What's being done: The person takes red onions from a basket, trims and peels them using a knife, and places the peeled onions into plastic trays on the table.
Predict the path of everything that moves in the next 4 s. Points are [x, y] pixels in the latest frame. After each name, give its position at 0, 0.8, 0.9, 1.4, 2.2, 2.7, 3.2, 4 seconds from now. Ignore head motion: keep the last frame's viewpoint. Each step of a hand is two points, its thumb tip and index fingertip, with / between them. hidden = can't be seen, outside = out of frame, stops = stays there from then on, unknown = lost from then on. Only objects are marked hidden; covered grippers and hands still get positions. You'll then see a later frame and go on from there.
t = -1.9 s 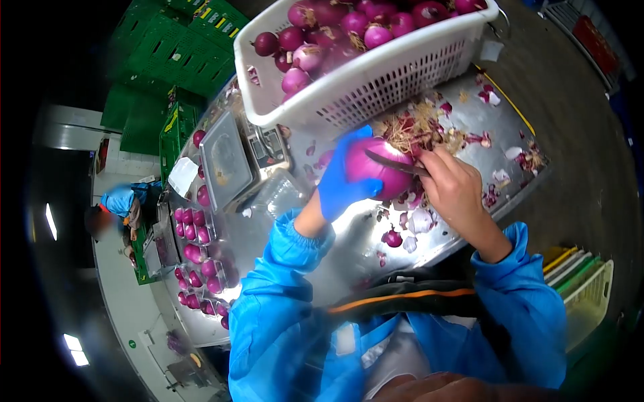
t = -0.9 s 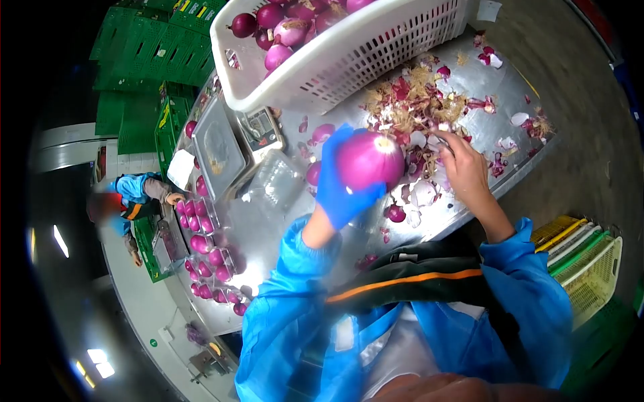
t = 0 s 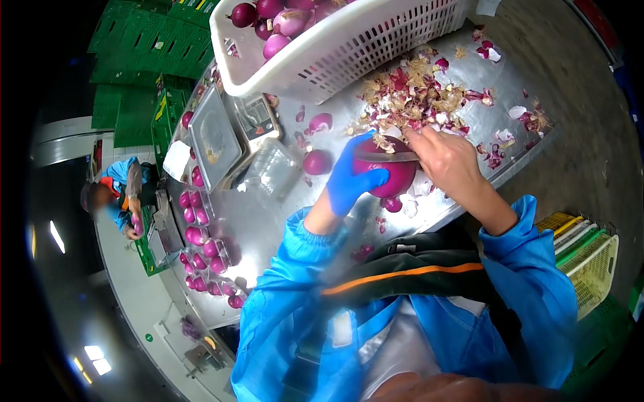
curved knife: [390, 157] [395, 147] [401, 140] [376, 144] [375, 146] [363, 159] [356, 159] [336, 158]
red onion: [385, 167] [381, 159] [374, 158] [368, 168] [223, 148] [223, 148] [223, 148] [208, 166]
clear plastic tray: [356, 198] [356, 198] [356, 198] [356, 198] [356, 198] [356, 214] [233, 206] [226, 228]
left hand: [383, 173]/[371, 135] [397, 185]/[356, 130] [391, 186]/[346, 131] [376, 194]/[354, 140] [307, 185]/[292, 161] [360, 242]/[348, 214] [232, 231]/[234, 234] [220, 168]/[194, 164]
right hand: [424, 150]/[412, 131] [422, 160]/[415, 135] [426, 156]/[422, 132] [375, 168]/[376, 148] [373, 171]/[372, 168] [362, 182]/[361, 181] [346, 177]/[346, 180] [332, 179]/[335, 184]

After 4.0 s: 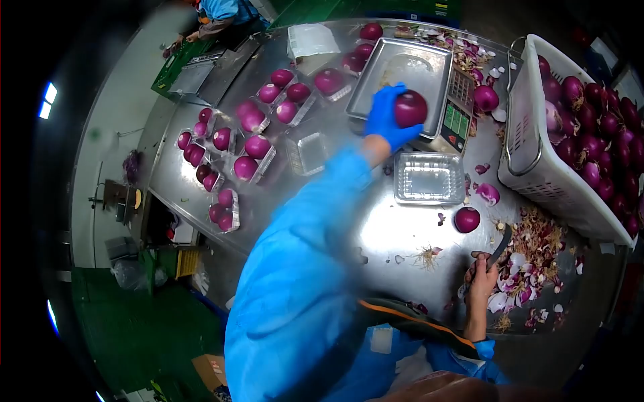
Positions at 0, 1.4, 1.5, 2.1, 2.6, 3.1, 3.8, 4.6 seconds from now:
curved knife: [500, 246] [522, 261] [524, 259] [521, 275] [534, 264] [586, 263] [555, 283] [541, 291]
red onion: [409, 109] hidden hidden hidden hidden hidden [317, 158] [317, 158]
dark red onion: hidden [554, 80] [553, 80] [556, 84] [549, 80] [623, 232] [566, 306] [535, 283]
left hand: [417, 128]/[403, 89] [542, 73]/[549, 64] [543, 72]/[545, 64] [538, 80]/[554, 66] [536, 72]/[543, 60] [609, 244]/[617, 193] [552, 323]/[569, 274] [531, 295]/[534, 259]
right hand: [481, 253]/[474, 256] [519, 270]/[516, 268] [521, 268]/[519, 265] [517, 283]/[515, 280] [530, 271]/[526, 268] [579, 277]/[587, 269] [549, 293]/[558, 284] [541, 300]/[550, 290]

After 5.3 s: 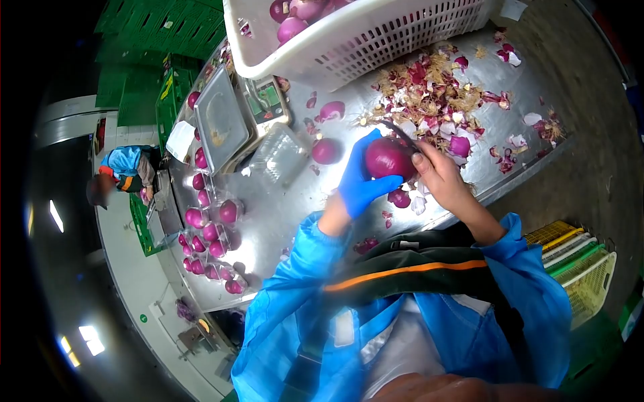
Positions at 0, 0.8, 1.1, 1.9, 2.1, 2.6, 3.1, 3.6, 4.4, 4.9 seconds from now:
curved knife: [404, 136] [424, 144] [403, 163] hidden hidden hidden [418, 138] [427, 72] [465, 110] [439, 142]
dark red onion: [390, 160] [408, 171] [390, 188] [388, 185] [384, 184] [379, 176] stops
pink-purple onion: [291, 29] [291, 29] [291, 29] [291, 29] [291, 29] [291, 29] [291, 28] [336, 18] [430, 129] [413, 142]
clear plastic tray: hidden [269, 162] [276, 153] [370, 205] [372, 190] [372, 190] [372, 190] [372, 190] hidden hidden
left hand: [399, 180]/[376, 134] [335, 168]/[319, 145] [282, 182]/[279, 180] [351, 197]/[346, 190] [284, 122]/[281, 120] [304, 30]/[296, 20] [305, 24]/[286, 8] [287, 11]/outside [451, 167]/[402, 90] [421, 163]/[401, 111]
right hand: [413, 157]/[408, 144] [424, 163]/[414, 162] [397, 188]/[395, 176] [388, 198]/[389, 166] [387, 198]/[386, 169] [410, 143]/[407, 129] [417, 144]/[416, 131] [435, 98]/[430, 77] [467, 141]/[459, 112] [461, 155]/[462, 131]

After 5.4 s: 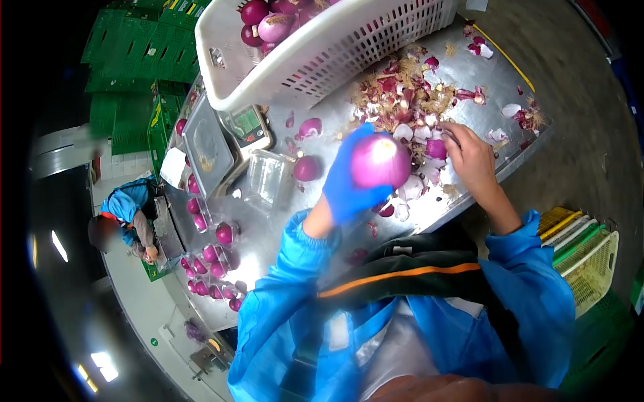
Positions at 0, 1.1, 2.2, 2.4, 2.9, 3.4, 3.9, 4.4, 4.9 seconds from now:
curved knife: [441, 131] [374, 175] [297, 221] [293, 219] [298, 206] [316, 188] [351, 176] [408, 140] [451, 125]
red onion: [223, 233] [223, 233] [223, 233] [223, 233] [182, 224] stops
dark red onion: [358, 189] [358, 189] [237, 254] [221, 246] [194, 230] stops
pink-purple onion: [379, 163] [344, 187] [236, 237] [224, 225] [193, 211] stops
clear plastic tray: [224, 235] [224, 235] [224, 235] [224, 235] [182, 226] stops
clear plastic tray: hidden [349, 196] [245, 239] [232, 225] [197, 217] stops
clear plastic tray: hidden [265, 176] [265, 176] [265, 176] [265, 176] [264, 178] [268, 186] [329, 211] [329, 211]
left hand: [391, 191]/[371, 131] [318, 213]/[315, 203] [249, 242]/[237, 232] [234, 231]/[224, 220] [195, 212]/[185, 207] [268, 200]/[268, 197] [274, 216]/[271, 215] [297, 43]/[275, 14] outside
right hand: [442, 141]/[444, 122] [377, 193]/[383, 175] [303, 235]/[304, 233] [297, 233]/[299, 233] [302, 221]/[305, 220] [317, 206]/[319, 207] [346, 197]/[343, 196] [396, 156]/[395, 160] [442, 140]/[440, 140]

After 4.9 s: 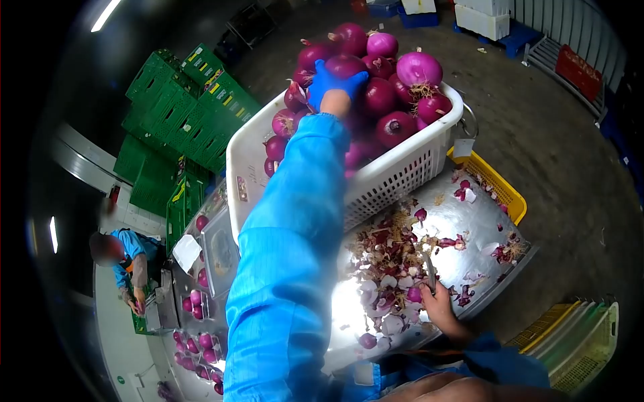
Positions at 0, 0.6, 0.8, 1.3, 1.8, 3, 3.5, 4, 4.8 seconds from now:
curved knife: [431, 273] [410, 270] [366, 300] [379, 310] [398, 302] [365, 325] [363, 324] [365, 312] [362, 320]
large red onion: [345, 70] [352, 255] [348, 302] [349, 324] [366, 328] [356, 330] [355, 342] [352, 323] [311, 344]
left hand: [366, 77]/[321, 62] [358, 280]/[338, 216] [360, 328]/[335, 265] [364, 340]/[339, 296] [378, 340]/[367, 303] [350, 339]/[357, 305] [344, 346]/[364, 316] [368, 339]/[348, 295] [327, 345]/[320, 322]
right hand: [421, 286]/[420, 286] [415, 278]/[412, 266] [394, 303]/[384, 291] [381, 318]/[383, 297] [386, 324]/[387, 316] [387, 321]/[381, 312] [390, 316]/[381, 307] [365, 322]/[368, 304] [359, 328]/[363, 323]

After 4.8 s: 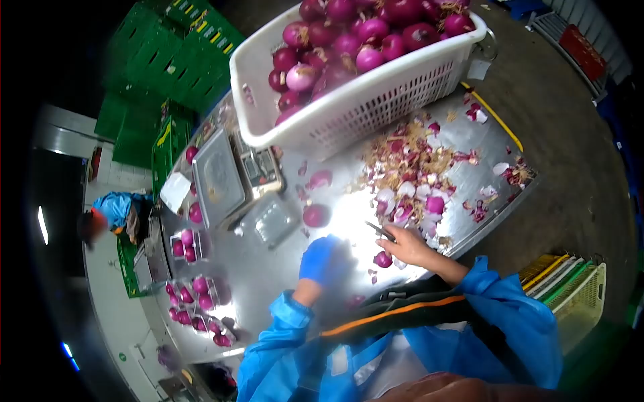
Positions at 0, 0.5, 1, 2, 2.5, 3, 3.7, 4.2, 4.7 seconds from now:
curved knife: [381, 231] [420, 201] [448, 195] [421, 197] [428, 213] [429, 182] [413, 217] [413, 199] [410, 208]
large red onion: hidden [394, 18] [395, 15] [380, 222] [383, 217] [403, 210] [391, 229] [395, 224] [390, 220]
left hand: [346, 262]/[338, 235] [401, 26]/outside [411, 28]/outside [382, 231]/[373, 189] [396, 238]/[373, 188] [411, 246]/[382, 186] [396, 243]/[386, 204] [394, 233]/[382, 200] [407, 243]/[370, 194]
right hand: [380, 240]/[382, 236] [423, 216]/[422, 213] [444, 201]/[440, 199] [423, 214]/[425, 191] [412, 251]/[406, 242] [432, 203]/[414, 216] [429, 220]/[422, 206] [418, 217]/[406, 208] [430, 226]/[430, 205]

